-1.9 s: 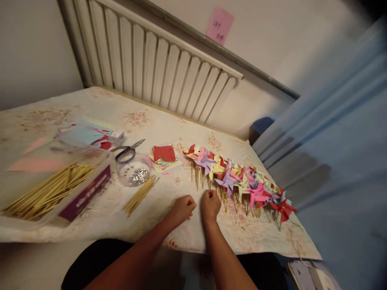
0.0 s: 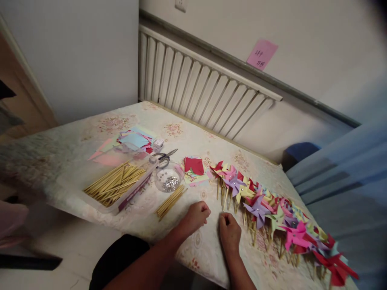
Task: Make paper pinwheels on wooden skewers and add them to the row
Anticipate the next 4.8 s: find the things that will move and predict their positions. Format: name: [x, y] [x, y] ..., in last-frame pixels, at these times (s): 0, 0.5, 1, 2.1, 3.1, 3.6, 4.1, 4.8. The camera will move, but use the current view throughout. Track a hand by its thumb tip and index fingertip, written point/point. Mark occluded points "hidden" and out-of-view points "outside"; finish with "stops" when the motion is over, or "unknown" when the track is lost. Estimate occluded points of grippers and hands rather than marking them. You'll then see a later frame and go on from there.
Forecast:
red and pale green paper squares: [194, 166] [194, 166] [194, 166] [194, 163] [195, 163] [193, 164] [193, 165] [199, 160]
left hand: [209, 212]/[208, 214] [208, 209]/[208, 211] [203, 206]/[203, 209] stops
right hand: [223, 215]/[220, 218] [224, 212]/[221, 214] [205, 177]/[201, 178] [199, 163]/[200, 168] [201, 161]/[202, 167] [194, 170]/[194, 172] [194, 171]/[195, 175] [208, 160]/[207, 164]

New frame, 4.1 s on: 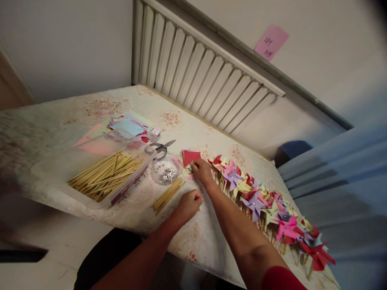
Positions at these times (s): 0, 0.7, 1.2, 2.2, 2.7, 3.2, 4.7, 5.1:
red and pale green paper squares: [192, 158] [199, 152] [210, 148] [211, 206] [203, 221] [204, 214] [208, 216] [210, 218]
left hand: [201, 200]/[201, 202] [202, 199]/[201, 202] [202, 199]/[201, 202] [201, 183]/[214, 195] [200, 207]/[202, 200] [200, 200]/[202, 192] [205, 223]/[209, 208] [205, 224]/[208, 208]
right hand: [193, 164]/[193, 168] [209, 153]/[207, 158] [216, 152]/[214, 155] [223, 203]/[222, 203] [214, 215]/[216, 221] [214, 207]/[214, 214] [207, 218]/[207, 205] [217, 218]/[217, 206]

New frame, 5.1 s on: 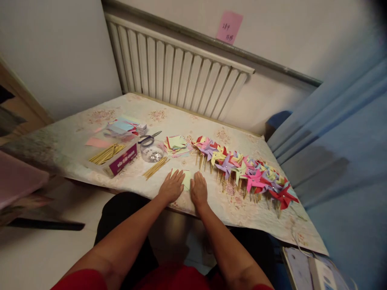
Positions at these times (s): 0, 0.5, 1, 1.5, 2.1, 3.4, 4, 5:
right hand: [193, 180]/[194, 173] [182, 184]/[183, 175] [185, 183]/[185, 174] [184, 181]/[187, 172] [186, 185]/[191, 173] [181, 184]/[181, 175] [188, 178]/[190, 170] [187, 182]/[190, 174]

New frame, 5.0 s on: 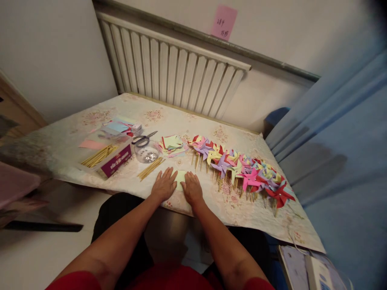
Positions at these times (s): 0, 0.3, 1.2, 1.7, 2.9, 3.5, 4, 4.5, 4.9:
right hand: [182, 182]/[185, 174] [178, 189]/[178, 178] [183, 186]/[185, 176] [180, 187]/[181, 179] [178, 183]/[179, 175] [181, 180]/[184, 173] [178, 184]/[178, 174] [186, 179]/[189, 171] [181, 182]/[181, 176]

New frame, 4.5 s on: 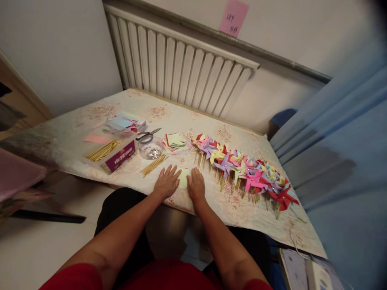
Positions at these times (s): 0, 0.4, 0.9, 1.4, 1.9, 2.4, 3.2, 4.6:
right hand: [189, 177]/[191, 170] [184, 180]/[184, 174] [189, 181]/[187, 174] [189, 188]/[187, 180] [183, 196]/[182, 185] [190, 199]/[188, 190] [183, 197]/[183, 187] [183, 174]/[180, 169]

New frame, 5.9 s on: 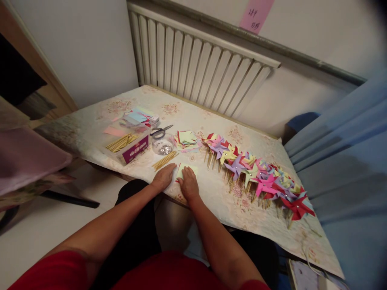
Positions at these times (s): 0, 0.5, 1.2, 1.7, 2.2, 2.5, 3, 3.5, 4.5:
red and pale green paper squares: [184, 172] [185, 171] [185, 172] [185, 172] [185, 173] [187, 173] [188, 174] [190, 176] [192, 174]
left hand: [171, 172]/[176, 166] [175, 174]/[181, 167] [178, 175]/[185, 167] [182, 172]/[184, 167] [182, 174]/[184, 167] [186, 170]/[188, 164] [190, 174]/[193, 168] [190, 177]/[193, 169] [191, 178]/[193, 169]
right hand: [179, 178]/[181, 170] [179, 178]/[181, 170] [179, 178]/[182, 168] [180, 178]/[186, 168] [180, 180]/[190, 169] [182, 180]/[190, 168] [185, 181]/[190, 168] [185, 182]/[193, 169] [187, 196]/[191, 181]

